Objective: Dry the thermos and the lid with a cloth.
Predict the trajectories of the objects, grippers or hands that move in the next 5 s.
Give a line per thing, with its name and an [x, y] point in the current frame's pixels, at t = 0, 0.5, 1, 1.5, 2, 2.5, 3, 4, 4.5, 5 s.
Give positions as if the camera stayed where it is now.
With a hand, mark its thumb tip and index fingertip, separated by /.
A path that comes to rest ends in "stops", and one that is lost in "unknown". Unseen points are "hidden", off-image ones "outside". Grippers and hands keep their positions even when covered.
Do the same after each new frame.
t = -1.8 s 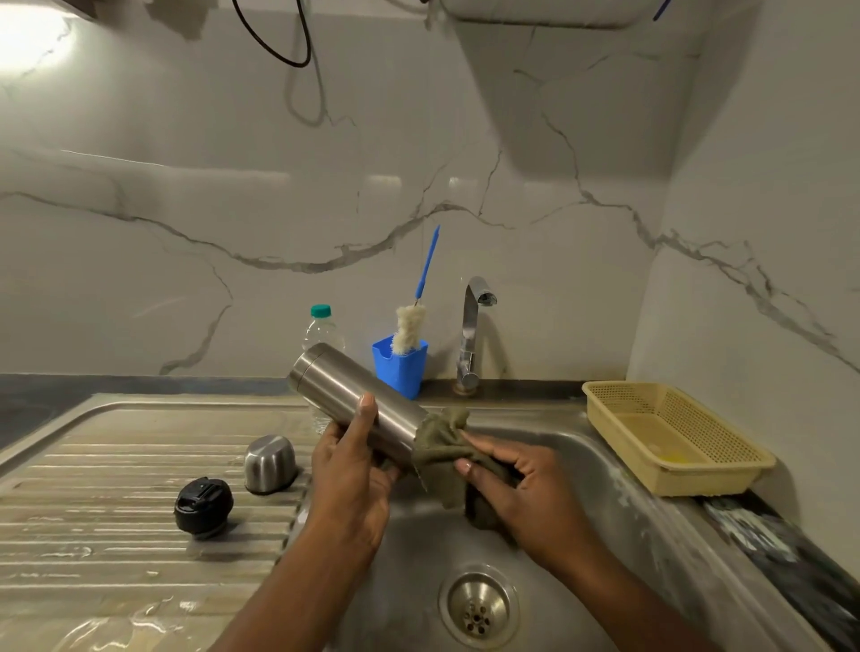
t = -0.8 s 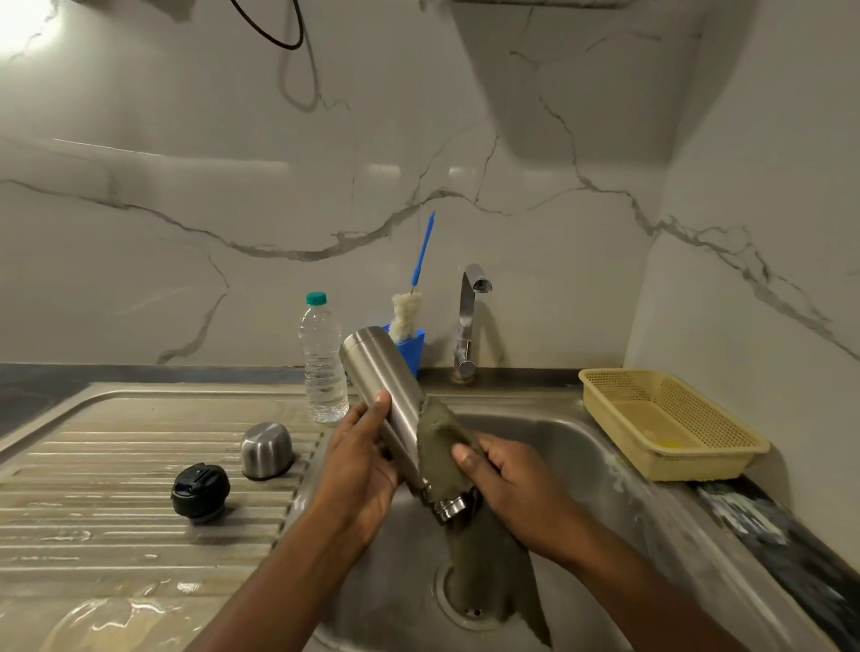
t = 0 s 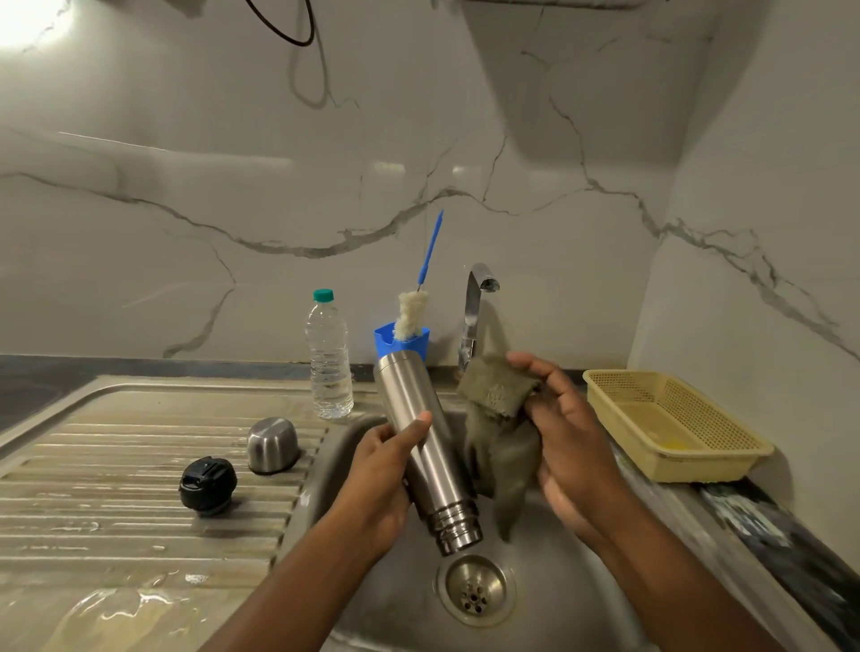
stainless steel thermos: [429, 450] [417, 433] [421, 460] [427, 443] [420, 425] [438, 443] [470, 476] [426, 423] [402, 416] [395, 411]
olive green cloth: [501, 430] [449, 415] [479, 416] [458, 480] [449, 477] [455, 457] [504, 409] [436, 469] [452, 456] [444, 470]
left hand: [431, 420]/[419, 423] [413, 407]/[421, 412] [425, 430]/[421, 431] [421, 414]/[428, 420] [409, 402]/[415, 403] [439, 409]/[449, 408] [494, 455]/[491, 423] [428, 406]/[429, 381] [410, 390]/[399, 389] [385, 382]/[384, 387]
right hand: [522, 394]/[509, 358] [450, 442]/[439, 395] [507, 399]/[491, 363] [449, 446]/[440, 403] [450, 442]/[442, 406] [454, 440]/[453, 388] [498, 380]/[498, 340] [437, 444]/[452, 370] [461, 433]/[443, 440] [458, 437]/[438, 448]

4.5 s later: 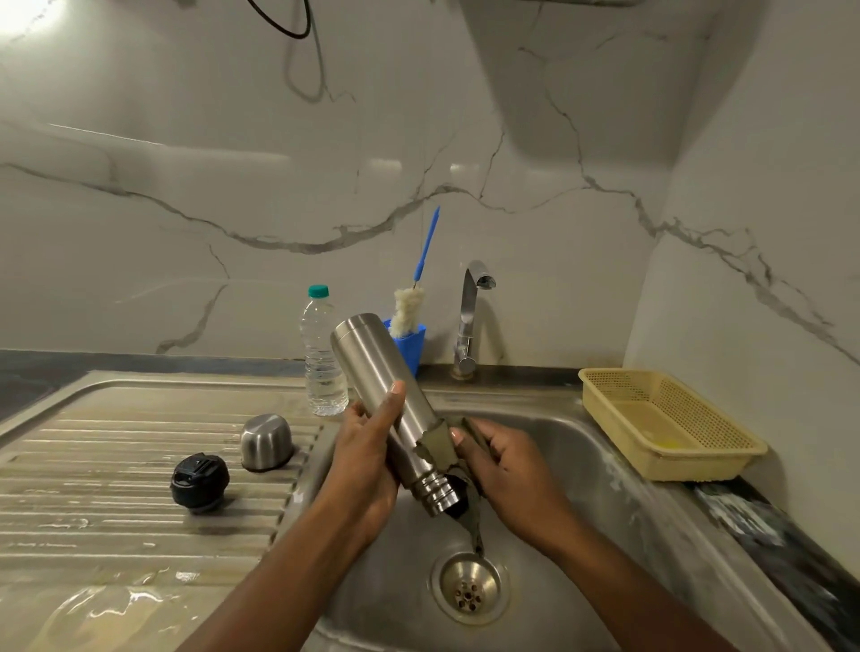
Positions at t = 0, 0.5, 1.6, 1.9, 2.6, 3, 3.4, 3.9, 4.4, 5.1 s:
stainless steel thermos: [396, 413] [390, 408] [475, 470] [469, 481] [456, 443] [427, 437] [397, 410] [380, 403] [372, 391] [273, 350]
olive green cloth: [446, 453] [439, 467] [510, 391] [518, 401] [483, 419] [460, 433] [445, 487] [455, 463] [453, 480] [454, 491]
left hand: [405, 387]/[394, 386] [379, 379]/[379, 384] [484, 459]/[492, 427] [486, 467]/[493, 427] [457, 423]/[470, 398] [428, 408]/[435, 403] [376, 379]/[395, 381] [364, 375]/[371, 377] [349, 369]/[364, 370] [270, 331]/[262, 313]
right hand: [456, 430]/[438, 438] [452, 434]/[433, 445] [518, 374]/[508, 341] [532, 372]/[513, 376] [478, 403]/[470, 383] [436, 454]/[432, 412] [441, 448]/[424, 459] [447, 446]/[447, 467] [450, 442]/[436, 458] [452, 495]/[444, 470]

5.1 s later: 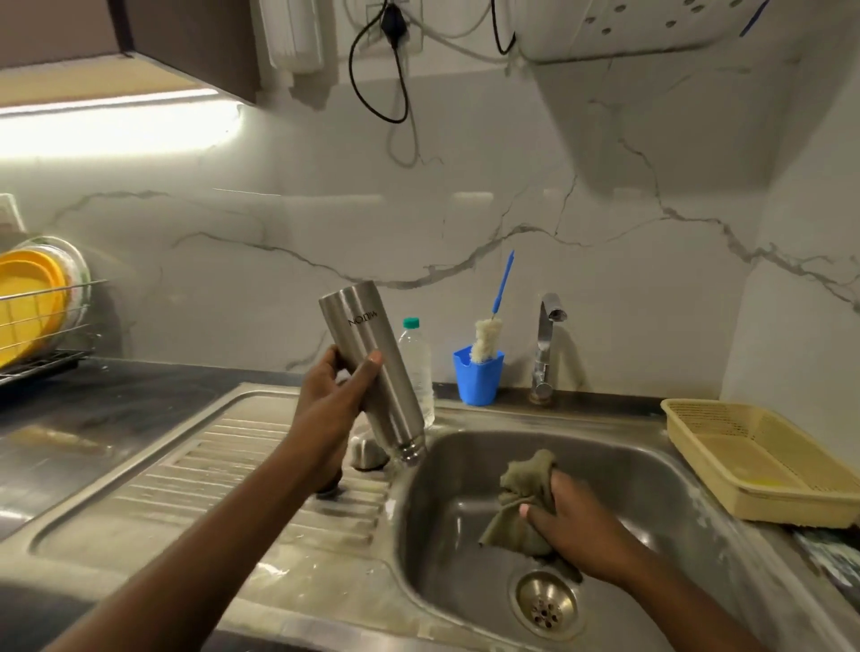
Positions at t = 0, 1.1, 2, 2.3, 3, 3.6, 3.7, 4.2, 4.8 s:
stainless steel thermos: [378, 372] [253, 409] stops
olive green cloth: [524, 503] [517, 509] [522, 510] [528, 481] [540, 486] [539, 491] stops
black thermos stopper: [329, 483] [329, 483] [345, 458] [456, 448] [502, 451] [501, 465] [505, 470] [503, 465] [515, 464]
left hand: [377, 358]/[371, 343] [271, 400]/[230, 375] [361, 475]/[348, 437] [474, 470]/[468, 417] [517, 471]/[499, 432] [521, 486]/[509, 448] [524, 491]/[511, 454] [523, 483]/[516, 450] [526, 490]/[510, 448]
right hand: [523, 507]/[516, 484] [523, 507]/[510, 480] [523, 497]/[517, 481] [534, 467]/[530, 438] [540, 466]/[533, 448] [530, 461]/[531, 441] [531, 462]/[532, 444] [527, 471]/[532, 467] [541, 446]/[531, 442]

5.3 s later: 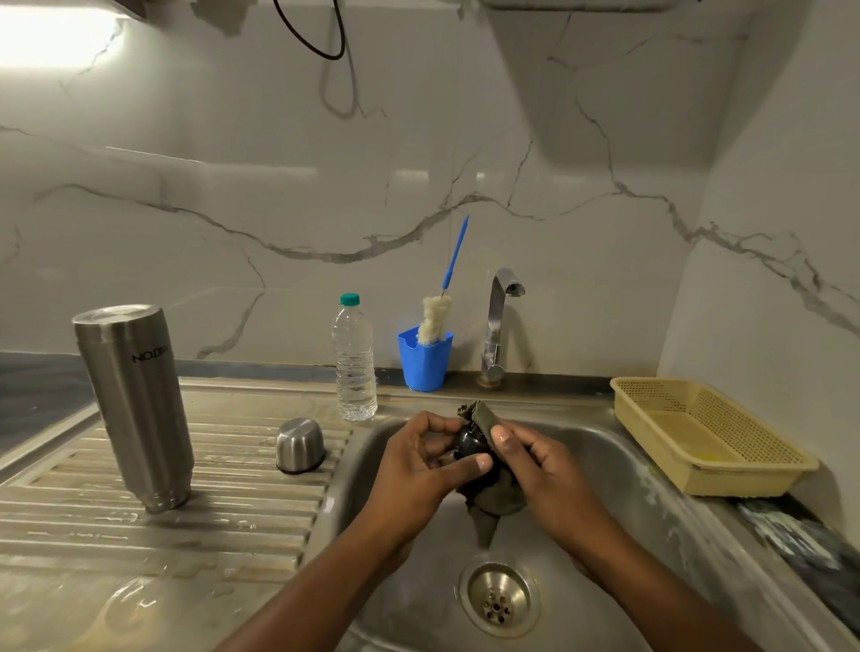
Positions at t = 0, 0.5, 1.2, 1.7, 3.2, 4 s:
olive green cloth: [494, 484] [501, 481] [504, 481] [510, 485] [501, 490] [511, 505]
black thermos stopper: [472, 450] [476, 438] [474, 439] [482, 438] [470, 425] [470, 422]
left hand: [484, 463]/[464, 432] [469, 436]/[471, 423] [460, 429]/[482, 428] [469, 428]/[492, 425] [472, 439]/[464, 404] [469, 442]/[459, 401]
right hand: [498, 431]/[476, 418] [512, 423]/[488, 423] [503, 432]/[489, 426] [513, 422]/[489, 422] [513, 433]/[486, 436] [508, 436]/[487, 431]

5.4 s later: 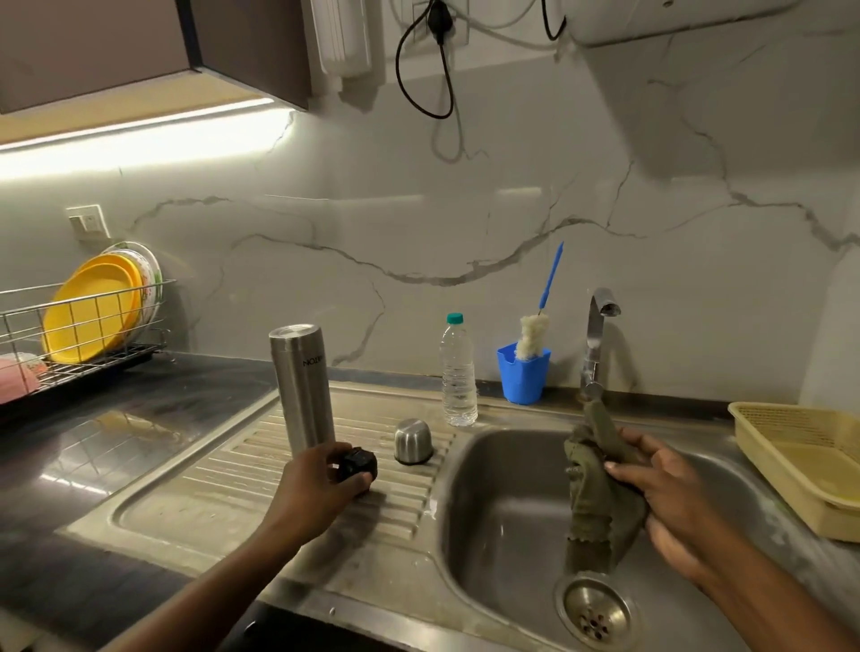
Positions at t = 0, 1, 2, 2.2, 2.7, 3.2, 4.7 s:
olive green cloth: [599, 491] [612, 488] [601, 507] [576, 458] [573, 455] [594, 449] [597, 498]
steel thermos cup lid: [413, 441] [430, 431] [571, 467] [549, 462] [557, 455] [564, 448] [564, 446]
left hand: [367, 477]/[352, 447] [437, 421]/[419, 423] [601, 478]/[586, 445] [585, 468]/[574, 444] [586, 480]/[583, 452] [575, 450]/[582, 439] [578, 445]/[586, 437]
right hand: [606, 470]/[601, 434] [615, 447]/[612, 426] [597, 439]/[577, 456] [587, 458]/[573, 426] [592, 458]/[578, 430] [592, 441]/[571, 442] [594, 437]/[574, 429]

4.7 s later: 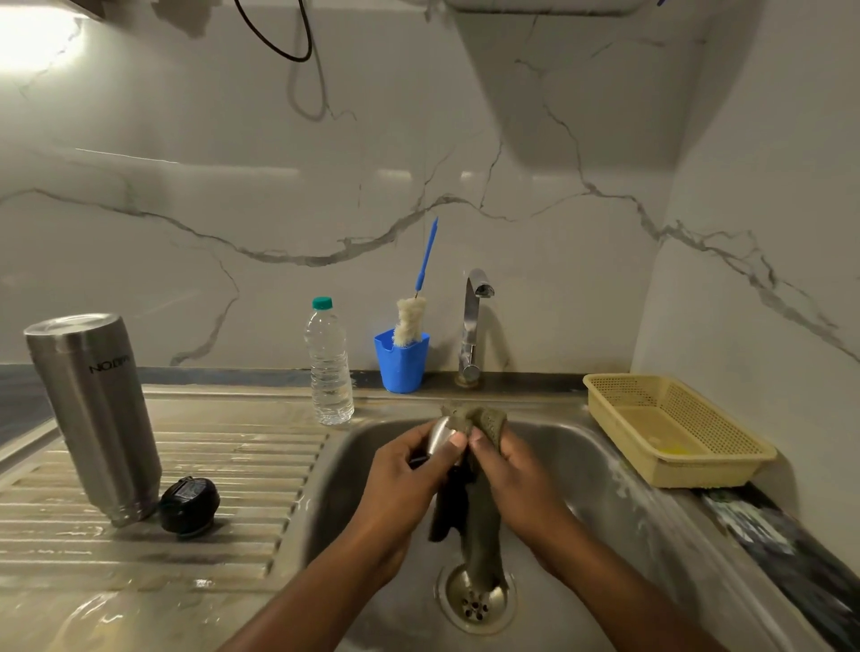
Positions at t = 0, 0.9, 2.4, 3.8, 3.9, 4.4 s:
olive green cloth: [476, 491] [478, 471] [475, 470] [448, 444] [446, 442] [462, 467]
left hand: [456, 437]/[464, 426] [426, 424]/[454, 430] [437, 428]/[446, 425] [430, 407]/[436, 432] [433, 410]/[439, 431] [433, 415]/[450, 431]
right hand: [472, 426]/[452, 419] [465, 432]/[461, 442] [485, 420]/[473, 414] [460, 478]/[411, 433] [459, 473]/[412, 436] [459, 477]/[428, 445]

